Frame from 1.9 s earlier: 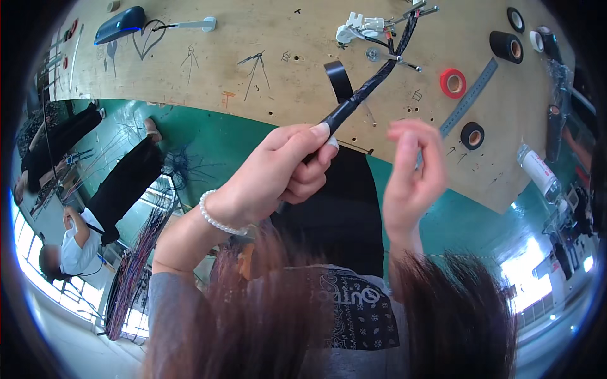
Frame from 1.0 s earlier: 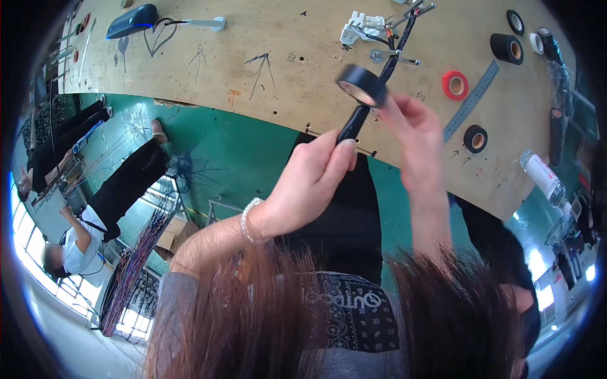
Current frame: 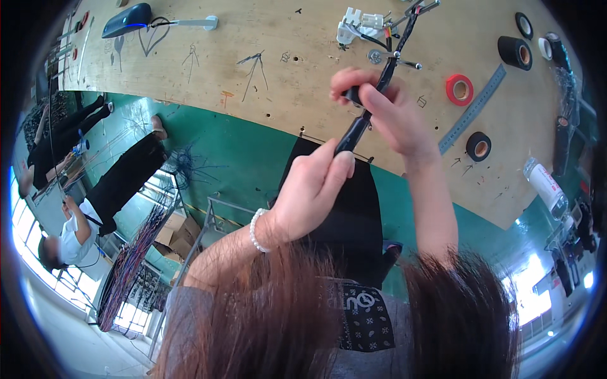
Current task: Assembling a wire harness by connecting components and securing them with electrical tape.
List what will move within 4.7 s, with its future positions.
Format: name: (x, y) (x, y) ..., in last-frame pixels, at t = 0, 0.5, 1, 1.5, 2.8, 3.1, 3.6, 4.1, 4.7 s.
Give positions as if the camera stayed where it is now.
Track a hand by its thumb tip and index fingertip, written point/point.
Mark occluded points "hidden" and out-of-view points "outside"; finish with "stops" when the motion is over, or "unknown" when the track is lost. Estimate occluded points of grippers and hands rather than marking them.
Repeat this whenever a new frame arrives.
black-sleeved wire harness: (355, 134) (347, 133) (345, 140) (342, 141) (344, 144) (347, 144) (353, 135) (393, 74) (360, 136)
black electrical tape roll: (355, 95) (425, 183) (397, 138) stops
red tape roll: (459, 90) (459, 90) (459, 90) (457, 90) (363, 157) (362, 163) (371, 163) (311, 135) (334, 122)
left hand: (342, 154)/(340, 167) (337, 155)/(335, 142) (334, 162)/(328, 106) (329, 166)/(325, 113) (334, 162)/(332, 113) (336, 160)/(344, 128) (346, 152)/(355, 144) (355, 173)/(357, 160) (342, 138)/(361, 170)
right hand: (356, 93)/(335, 81) (410, 157)/(411, 153) (389, 126)/(404, 120) (451, 100)/(464, 94) (374, 166)/(356, 129) (370, 178)/(361, 137) (372, 178)/(392, 162) (326, 146)/(326, 133) (341, 146)/(338, 126)

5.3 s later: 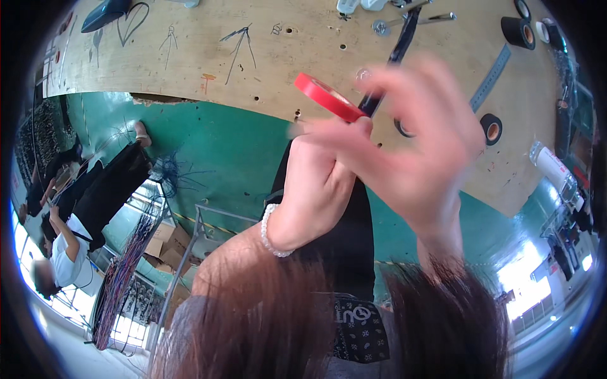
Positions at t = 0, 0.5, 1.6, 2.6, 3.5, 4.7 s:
black-sleeved wire harness: (370, 104) (369, 101) (345, 105) (335, 89) (332, 91) (329, 120)
red tape roll: (326, 97) (359, 113) (468, 67) stops
steel ruler: (482, 93) (482, 93) (483, 114) (320, 171) (308, 155) (485, 119)
left hand: (366, 131)/(366, 149) (347, 103)/(357, 158) (323, 133)/(327, 64) (319, 110)/(328, 49) (319, 116)/(323, 47) (298, 181)/(306, 175)
right hand: (353, 121)/(387, 111) (379, 121)/(332, 102) (468, 114)/(485, 117) (290, 200)/(287, 193) (277, 185)/(274, 174) (500, 108)/(511, 103)

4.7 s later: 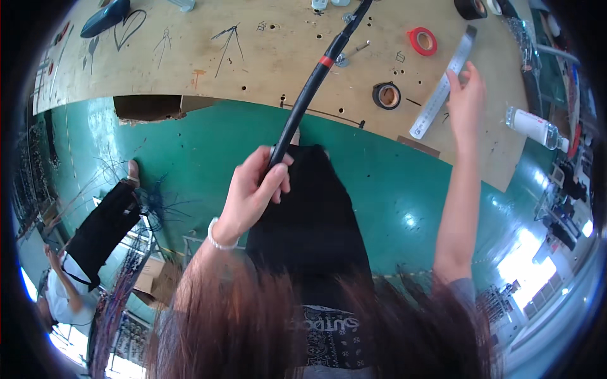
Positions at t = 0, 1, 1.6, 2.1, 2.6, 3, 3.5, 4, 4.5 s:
black-sleeved wire harness: (303, 102) (239, 197) (263, 153) (299, 285) (297, 263) (291, 260) (293, 264) (298, 252) (289, 268)
black electrical tape roll: (386, 96) hidden hidden (355, 236) (308, 266) (287, 254) (303, 268) (279, 271) (293, 264)
steel ruler: (446, 83) (435, 119) (435, 119) (435, 119) hidden hidden hidden hidden hidden
left hand: (282, 164)/(288, 161) (243, 280)/(247, 280) (252, 260)/(257, 256) (293, 295)/(300, 286) (285, 272)/(289, 264) (284, 272)/(281, 264) (290, 274)/(288, 261) (293, 269)/(291, 265) (285, 277)/(292, 273)
right hand: (456, 69)/(465, 64) (340, 231)/(340, 230) (320, 139)/(317, 137) (359, 235)/(352, 235) (313, 268)/(308, 261) (295, 262)/(291, 248) (306, 280)/(310, 263) (294, 285)/(292, 271) (302, 278)/(291, 263)

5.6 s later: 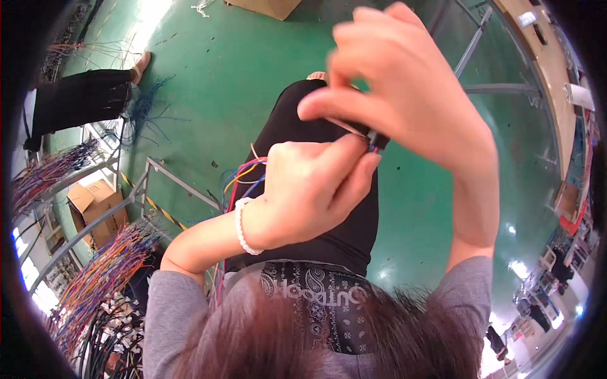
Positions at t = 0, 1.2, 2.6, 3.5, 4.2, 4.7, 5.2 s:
black-sleeved wire harness: (377, 141) (378, 130) (365, 119) (381, 131) stops
black electrical tape roll: (349, 121) (369, 143) stops
left hand: (364, 154)/(349, 165) (341, 160)/(338, 163) (344, 168)/(331, 148) (336, 161)/(330, 158) (337, 166)/(335, 162) (338, 159)/(336, 164) (348, 179)/(342, 161)
right hand: (339, 96)/(360, 88) (382, 153)/(361, 152) (360, 145)/(352, 137) (380, 155)/(362, 153) (372, 171)/(360, 172) (370, 162)/(352, 148) (358, 166)/(350, 152)

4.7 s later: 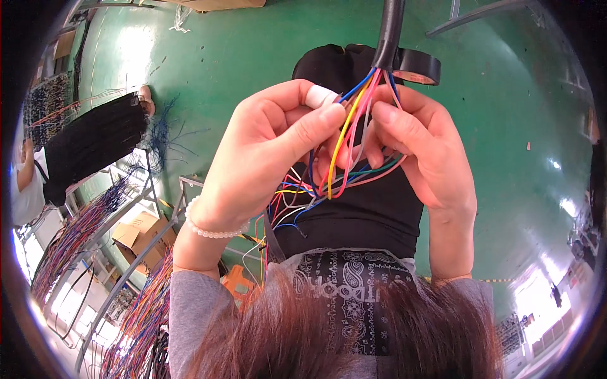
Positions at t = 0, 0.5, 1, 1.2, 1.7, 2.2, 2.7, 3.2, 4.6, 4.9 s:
black-sleeved wire harness: (384, 62) (388, 62) (366, 57) (299, 114) (318, 85) (299, 57) (383, 28) (382, 56) (347, 44) (356, 35)
black electrical tape roll: (416, 67) (416, 67) (416, 67) (416, 67) (416, 67) (416, 67) (416, 67) (416, 67) (368, 72) (258, 69)
left hand: (340, 108)/(343, 117) (362, 130)/(349, 111) (312, 174)/(318, 195) (285, 194)/(303, 202) (286, 229)/(298, 220) (236, 233)/(242, 237) (242, 224)/(242, 206) (385, 69)/(393, 91) (325, 62)/(341, 107) (369, 72)/(367, 96)
right hand: (384, 103)/(360, 94) (371, 111)/(359, 99) (366, 161)/(341, 172) (381, 137)/(362, 132) (356, 190)/(334, 190) (476, 133)/(452, 132) (344, 211)/(335, 213) (337, 212)/(331, 212) (383, 102)/(376, 83) (294, 38)/(321, 19)

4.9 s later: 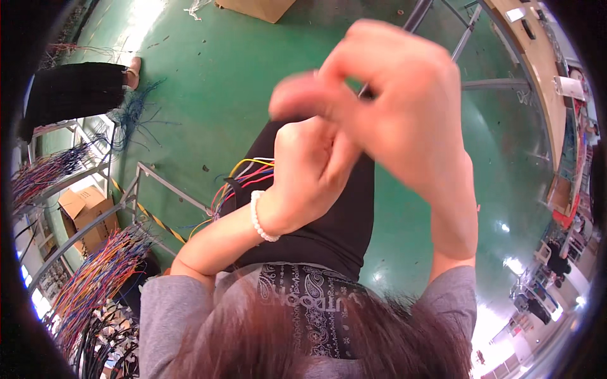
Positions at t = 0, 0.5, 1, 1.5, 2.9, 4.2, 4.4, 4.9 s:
black-sleeved wire harness: (365, 93) (363, 106) (373, 108) (367, 103) (379, 111) (367, 112) (360, 115) (366, 117)
black electrical tape roll: (302, 99) (388, 154) (335, 106) (326, 101) (343, 102) (329, 119) (356, 154) (322, 132)
left hand: (366, 126)/(355, 142) (353, 141)/(338, 156) (350, 110)/(350, 168) (357, 121)/(346, 164) (354, 112)/(350, 175) (340, 127)/(341, 178) (331, 128)/(335, 174) (328, 177)/(329, 203)
right hand: (330, 85)/(351, 76) (384, 181)/(392, 158) (370, 111)/(355, 115) (383, 75)/(382, 68) (375, 101)/(360, 101) (390, 113)/(361, 99) (380, 149)/(342, 133) (345, 127)/(337, 115)

